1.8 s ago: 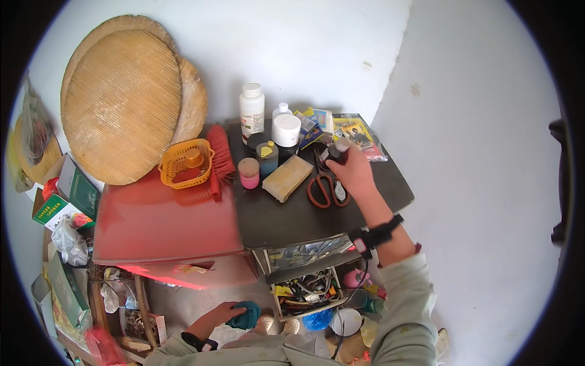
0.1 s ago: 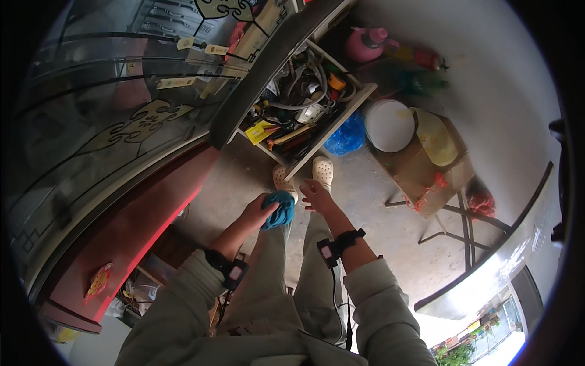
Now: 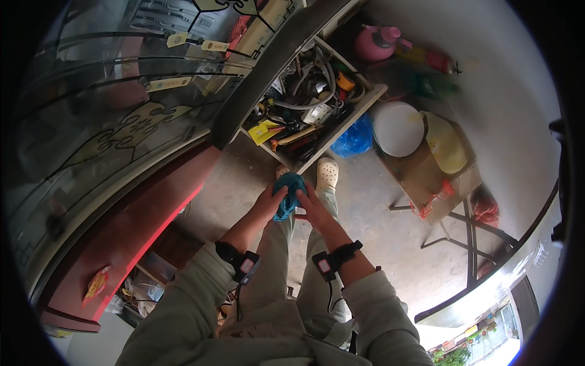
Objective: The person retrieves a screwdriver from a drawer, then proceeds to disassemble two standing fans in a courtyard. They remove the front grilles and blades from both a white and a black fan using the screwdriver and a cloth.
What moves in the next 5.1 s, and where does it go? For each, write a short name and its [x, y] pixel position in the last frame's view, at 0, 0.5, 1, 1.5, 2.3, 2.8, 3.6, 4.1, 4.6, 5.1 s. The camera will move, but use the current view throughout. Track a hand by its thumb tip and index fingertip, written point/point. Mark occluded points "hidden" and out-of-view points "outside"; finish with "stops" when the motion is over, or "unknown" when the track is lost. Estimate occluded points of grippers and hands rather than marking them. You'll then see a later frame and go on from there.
teal cloth: [288, 194] [329, 198] [333, 203] [336, 198] [342, 200] [333, 192] [326, 200] [337, 208] [334, 204] [327, 204]
black-handled screwdriver: hidden hidden hidden hidden hidden [330, 110] [341, 181] [355, 198] [351, 194] [343, 191]
left hand: [286, 184]/[287, 182] [305, 156]/[300, 154] [311, 151]/[295, 131] [296, 142]/[288, 132] [340, 117]/[350, 106] [327, 117]/[325, 108] [314, 199]/[325, 193] [346, 99]/[356, 94] [277, 131]/[277, 126] [295, 155]/[289, 139]
right hand: [295, 192]/[301, 182] [340, 191]/[327, 189] [347, 195]/[330, 195] [349, 191]/[334, 189] [357, 196]/[342, 193] [336, 188]/[341, 171] [332, 182]/[324, 179] [350, 195]/[341, 191] [348, 191]/[336, 186] [339, 188]/[328, 188]

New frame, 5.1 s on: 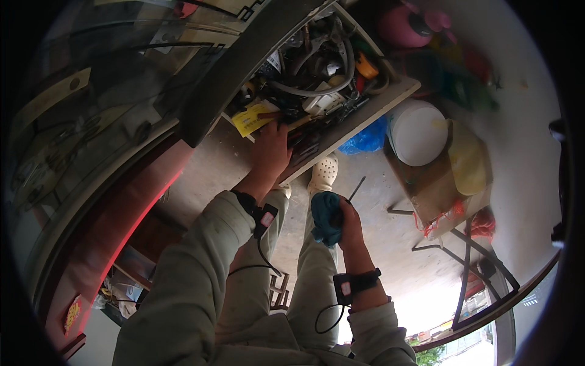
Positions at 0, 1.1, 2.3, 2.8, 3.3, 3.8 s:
teal cloth: [325, 217] [320, 230] [323, 225] [312, 248] [308, 250] [303, 249]
black-handled screwdriver: [346, 203] [338, 215] [341, 211] [325, 232] [321, 240] [317, 240]
small yellow box: [252, 118] [252, 118] [242, 135] [280, 126] [269, 111] [266, 120]
tool with curved yellow handle: [298, 123] [298, 123] [298, 123] [298, 123] [298, 123] [312, 122]
left hand: [290, 150]/[285, 129] [294, 163]/[291, 153] [249, 153]/[239, 151] [279, 145]/[261, 123] [269, 129]/[248, 106] [299, 143]/[296, 124]
right hand: [342, 199]/[328, 195] [332, 212]/[319, 210] [334, 208]/[322, 206] [321, 230]/[308, 233] [321, 233]/[309, 236] [316, 232]/[303, 235]

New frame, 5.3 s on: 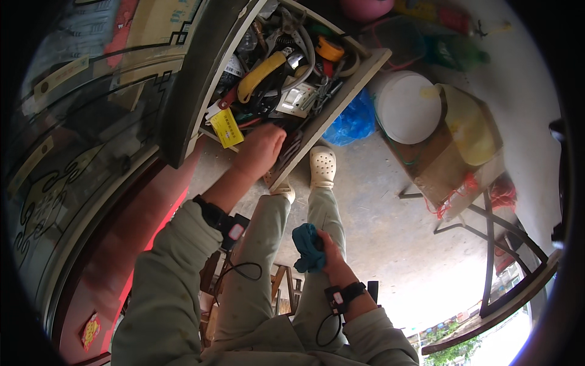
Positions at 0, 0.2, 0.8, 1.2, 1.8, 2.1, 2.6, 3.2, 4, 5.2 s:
teal cloth: [308, 248] [309, 247] [312, 246] [312, 245] [314, 244] [313, 245] [313, 244] [314, 244] [313, 243] [309, 218]
black-handled screwdriver: [320, 238] [321, 238] [324, 236] [324, 234] [324, 234] [323, 235] [323, 234] [324, 233] [324, 231] [329, 191]
left hand: [278, 140]/[280, 133] [283, 145]/[279, 142] [278, 152]/[277, 139] [263, 138]/[261, 120] [263, 150]/[266, 132] [263, 154]/[263, 141] [264, 164]/[265, 153] [251, 140]/[250, 130] [270, 135]/[273, 130] [299, 212]/[301, 197]
right hand: [319, 228]/[308, 234] [320, 228]/[309, 232] [322, 227]/[309, 231] [322, 226]/[310, 229] [323, 226]/[311, 230] [323, 227]/[311, 231] [322, 226]/[310, 230] [324, 225]/[313, 229] [322, 225]/[311, 228] [321, 199]/[313, 179]

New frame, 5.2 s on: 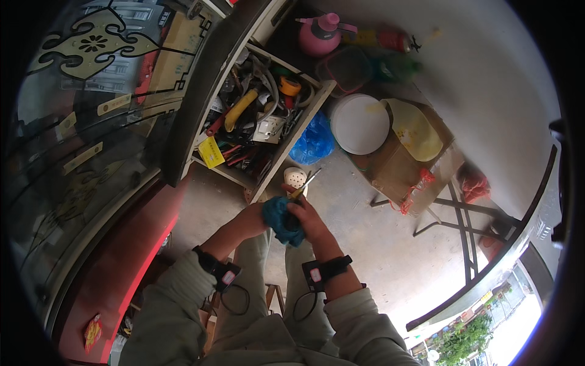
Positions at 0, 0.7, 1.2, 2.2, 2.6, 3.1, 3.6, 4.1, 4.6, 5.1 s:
teal cloth: [283, 221] [288, 170] [238, 161] outside outside outside [376, 355] [380, 354] [383, 353] [412, 362]
black-handled screwdriver: [297, 198] [297, 146] [246, 128] outside outside outside [376, 357] [379, 356] [382, 355] [411, 364]
yellow-handled screwdriver: [298, 191] [298, 143] [247, 131] outside outside outside [377, 356] [393, 360] [404, 362] [412, 364]
tool drawer: [259, 121] [260, 114] [242, 89] [267, 196] hidden hidden hidden hidden hidden hidden
left hand: [276, 219]/[277, 208] [264, 180]/[274, 170] [211, 158]/[217, 144] [286, 243]/[272, 235] [402, 295]/[399, 289] [441, 306]/[443, 302] [447, 308]/[448, 304] [444, 321]/[444, 318] [439, 328]/[439, 326] [442, 330]/[443, 328]
right hand: [290, 203]/[284, 190] [289, 148]/[285, 149] [240, 138]/[237, 133] outside outside [328, 352]/[320, 349] [379, 356]/[374, 355] [382, 355]/[378, 354] [384, 354]/[380, 354] [414, 363]/[413, 362]

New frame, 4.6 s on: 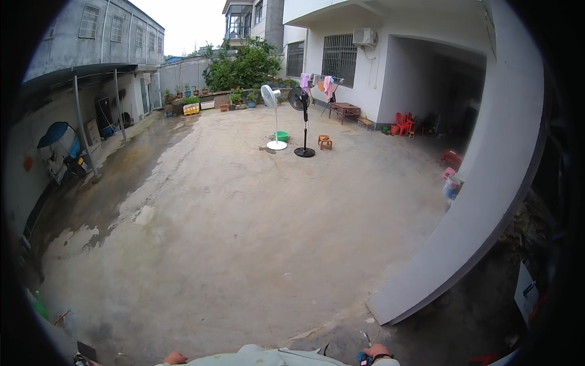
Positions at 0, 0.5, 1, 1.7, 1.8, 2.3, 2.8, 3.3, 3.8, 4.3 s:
teal cloth: [365, 358] [304, 207] [276, 151] [268, 121] [272, 119] [267, 110] [258, 109] [254, 107] [242, 102] [246, 98]
black-handled screwdriver: [370, 345] [309, 195] [278, 146] [271, 116] [275, 114] [269, 106] [260, 104] [257, 97] [249, 96] [251, 96]
yellow-handled screwdriver: [330, 309] [306, 196] [276, 144] [269, 115] [274, 113] [267, 105] [259, 104] [256, 96] [247, 96] [250, 96]
left hand: [188, 357]/[187, 358] [192, 265]/[191, 270] [271, 146]/[276, 145] [269, 117]/[270, 120] [272, 115]/[275, 118] [264, 106]/[266, 110] [256, 109]/[258, 112] [253, 105]/[256, 107] [242, 99]/[243, 102] [251, 96]/[252, 98]
right hand: [363, 351]/[371, 350] [301, 199]/[303, 198] [274, 146]/[272, 146] [268, 116]/[269, 115] [273, 115]/[274, 113] [266, 106]/[266, 106] [258, 104]/[258, 104] [255, 97]/[255, 96] [248, 96]/[247, 96] [250, 95]/[251, 96]

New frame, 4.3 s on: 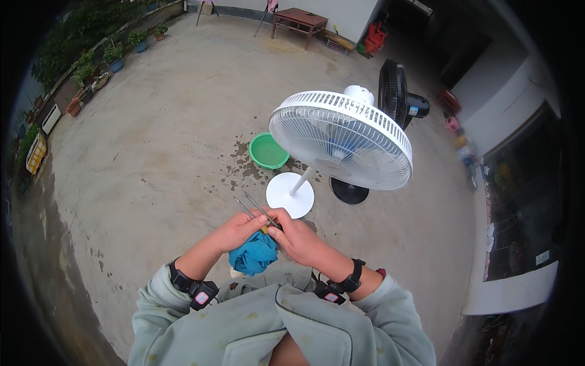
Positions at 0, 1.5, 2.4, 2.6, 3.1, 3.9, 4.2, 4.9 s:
teal cloth: [253, 253] [247, 142] [258, 130] [261, 121] [256, 126] [261, 128] [265, 129] [262, 138]
black-handled screwdriver: [271, 221] [418, 176] hidden hidden hidden hidden [410, 175] [322, 152]
yellow-handled screwdriver: [261, 226] [257, 119] [262, 102] [263, 92] [254, 97] [262, 104] [272, 110] [271, 101]
white standing fan: [341, 141] [343, 138] [342, 128] [348, 120] [348, 122] [351, 117] [348, 113] [344, 131]
left hand: [265, 217]/[276, 223] [268, 131]/[273, 106] [281, 98]/[264, 112] [282, 94]/[266, 109] [273, 93]/[261, 108] [274, 109]/[276, 109] [281, 116]/[283, 115] [279, 122]/[280, 121]
right hand: [268, 230]/[265, 214] [409, 175]/[415, 164] [417, 137]/[415, 135] [421, 138]/[415, 136] [418, 143]/[416, 136] [432, 158]/[435, 151] [407, 175]/[413, 165] [317, 158]/[324, 143]

